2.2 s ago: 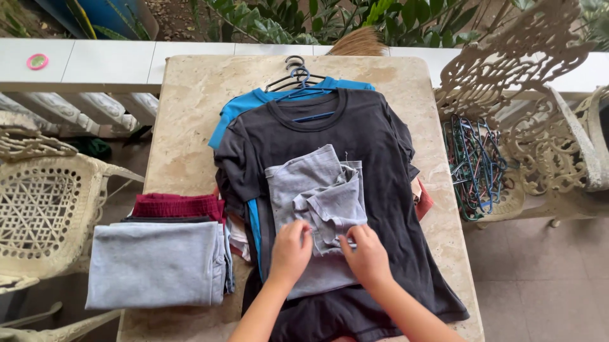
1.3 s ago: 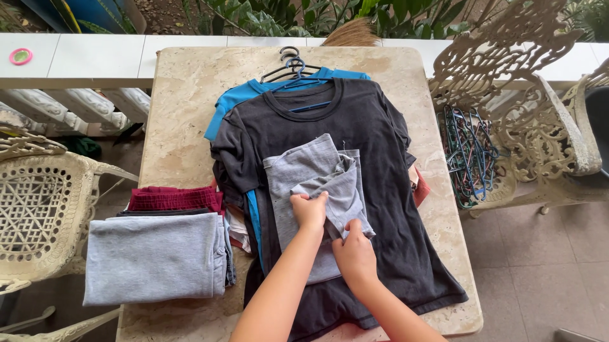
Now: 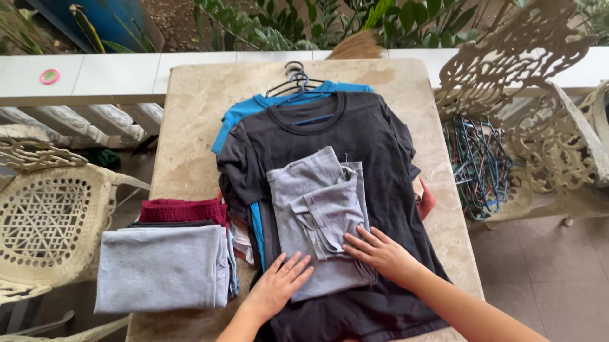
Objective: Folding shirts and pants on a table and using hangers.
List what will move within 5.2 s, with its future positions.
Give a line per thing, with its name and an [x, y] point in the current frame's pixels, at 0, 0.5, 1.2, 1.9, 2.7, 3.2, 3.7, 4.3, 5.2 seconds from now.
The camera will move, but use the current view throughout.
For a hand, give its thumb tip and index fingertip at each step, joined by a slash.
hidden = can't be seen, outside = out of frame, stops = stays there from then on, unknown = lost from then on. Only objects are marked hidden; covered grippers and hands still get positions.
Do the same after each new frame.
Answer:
light gray shirt: [319, 223] [323, 197] [319, 189] [336, 234] [329, 232] [187, 263] [175, 272] [172, 271] [166, 255]
dark charcoal t-shirt: [366, 195] [366, 195] [366, 195] [366, 195] [366, 195] [366, 195] [366, 195] [366, 195] [327, 196]
left hand: [291, 284]/[310, 266] [289, 227]/[290, 227] [280, 188]/[271, 191] [295, 250]/[289, 256] [276, 226]/[275, 226] [118, 271]/[126, 271] [163, 293]/[141, 255] [167, 261]/[146, 236] [267, 213]/[254, 213]
right hand: [372, 259]/[345, 244] [365, 219]/[356, 213] [352, 181]/[368, 182] [373, 240]/[382, 242] [371, 222]/[376, 228] [221, 256]/[231, 261] [164, 282]/[163, 250] [177, 267]/[192, 233] [391, 191]/[396, 184]

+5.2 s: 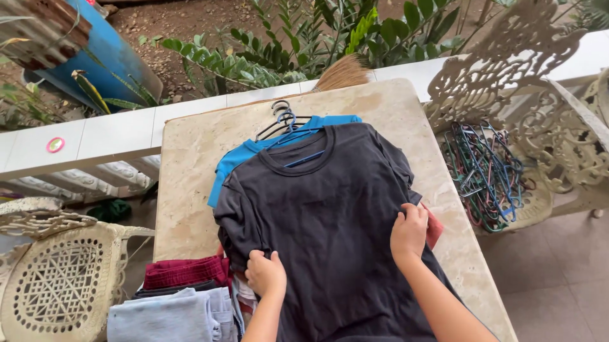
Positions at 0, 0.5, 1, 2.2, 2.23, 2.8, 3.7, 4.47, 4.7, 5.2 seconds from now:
dark charcoal t-shirt: [333, 233] [334, 231] [338, 271] [337, 244] [337, 245] [348, 277] [367, 250] stops
blue plastic hanger: [295, 139] [295, 139] [295, 139] [352, 188] [353, 190] [355, 183] [325, 226] [470, 205] [484, 198] [497, 166]
left hand: [275, 253]/[261, 254] [265, 252]/[269, 263] [284, 323]/[268, 321] [307, 190]/[305, 190] [306, 194]/[304, 194] [286, 242]/[284, 242] [312, 275]/[321, 272] [461, 216]/[456, 214] [479, 198]/[476, 196] [493, 183]/[489, 181]
right hand: [400, 213]/[404, 205] [407, 214]/[411, 213] [410, 300]/[412, 295] [352, 170]/[362, 183] [353, 172]/[363, 185] [390, 165]/[389, 186] [347, 296]/[338, 292] [513, 246]/[504, 244] [529, 229]/[519, 226] [514, 190]/[502, 189]

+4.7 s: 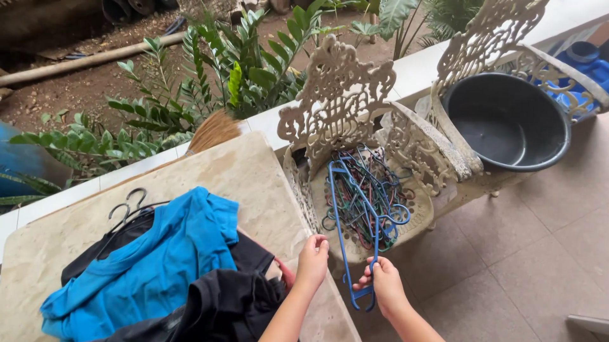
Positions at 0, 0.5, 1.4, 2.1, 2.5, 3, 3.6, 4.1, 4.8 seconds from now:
dark charcoal t-shirt: [228, 309] [228, 309] outside [189, 316] [201, 315] [203, 327] outside [204, 333] [89, 266]
blue plastic hanger: [358, 226] [374, 189] stops
left hand: [326, 241]/[326, 238] [325, 227]/[325, 224] outside [79, 277]/[68, 265] outside outside outside outside outside
right hand: [374, 260]/[367, 259] [352, 226]/[345, 226] [207, 327]/[205, 311] [186, 240]/[195, 225] [248, 294]/[250, 288] [247, 310]/[247, 327] [245, 294]/[232, 291] [268, 309]/[274, 317] [192, 226]/[191, 233]

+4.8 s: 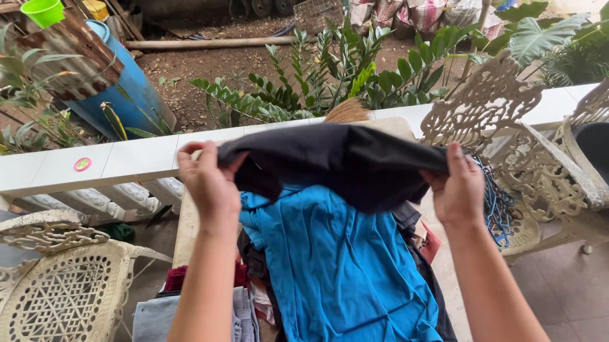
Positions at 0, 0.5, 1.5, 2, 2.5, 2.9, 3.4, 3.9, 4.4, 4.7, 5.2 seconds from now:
dark charcoal t-shirt: [338, 163] [339, 240] [359, 261] [365, 230] [365, 232] [365, 227] [358, 267] [353, 184] [339, 254] [337, 270] [332, 264]
left hand: [210, 141]/[205, 143] [246, 285]/[236, 278] [274, 312]/[263, 313] [367, 238]/[355, 223] [384, 309]/[375, 283] [366, 298]/[363, 286] [281, 231]/[276, 220] [289, 226]/[287, 226] [314, 338]/[313, 335] outside [370, 243]/[356, 246]
right hand: [456, 146]/[444, 153] [445, 256]/[443, 262] [474, 274]/[473, 285] [362, 246]/[362, 215] [386, 197]/[385, 197] [399, 188]/[398, 191] [433, 198]/[427, 198] [426, 169]/[421, 170] [400, 294]/[399, 295] [398, 336]/[398, 332] [388, 244]/[398, 240]

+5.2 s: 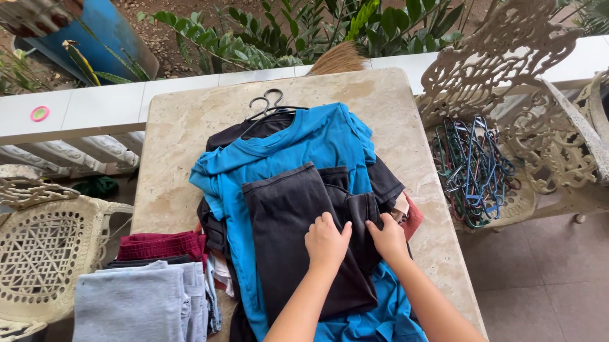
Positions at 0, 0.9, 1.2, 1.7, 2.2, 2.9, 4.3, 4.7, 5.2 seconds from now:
dark charcoal t-shirt: [306, 242] [305, 240] [310, 239] [309, 236] [315, 238] [314, 241] [306, 241] [306, 247] [308, 229]
left hand: [348, 223]/[332, 225] [309, 241]/[300, 232] [310, 242]/[291, 222] [364, 258]/[343, 216] [351, 228]/[340, 197] [352, 254]/[337, 226] [285, 330]/[286, 287] [274, 314]/[288, 290] [261, 264]/[267, 254]
right hand: [369, 222]/[381, 217] [310, 265]/[314, 234] [371, 224]/[370, 208] [358, 214]/[355, 210] [379, 241]/[368, 223] [384, 245]/[389, 244] [355, 271]/[333, 248] [373, 284]/[334, 269] [366, 239]/[353, 229]

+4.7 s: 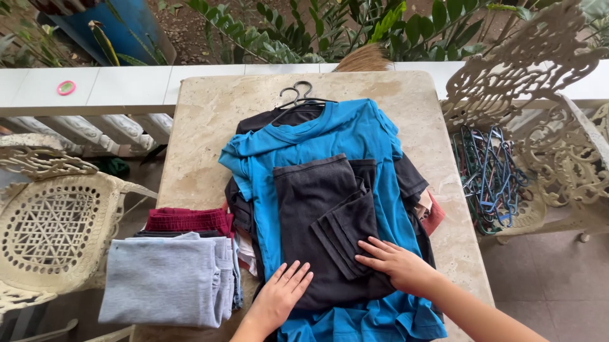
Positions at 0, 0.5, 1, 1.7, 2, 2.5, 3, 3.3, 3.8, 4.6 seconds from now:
dark charcoal t-shirt: [328, 233] [331, 216] [325, 205] [328, 229] [330, 235] [332, 238] [333, 242] [341, 249] [329, 258] [159, 278]
left hand: [293, 293]/[309, 272] [285, 245]/[290, 236] [280, 187]/[279, 197] [283, 234]/[280, 237] [304, 244]/[292, 237] [335, 246]/[321, 204] [316, 271]/[311, 277] [331, 281]/[353, 283] [223, 253]/[271, 238] [95, 266]/[102, 260]
right hand: [392, 273]/[355, 256] [387, 231]/[373, 221] [368, 188]/[371, 200] [373, 224]/[379, 234] [366, 242]/[379, 228] [345, 224]/[354, 201] [373, 248]/[377, 262] [371, 250]/[365, 249] [385, 266]/[373, 255] [206, 257]/[214, 261]

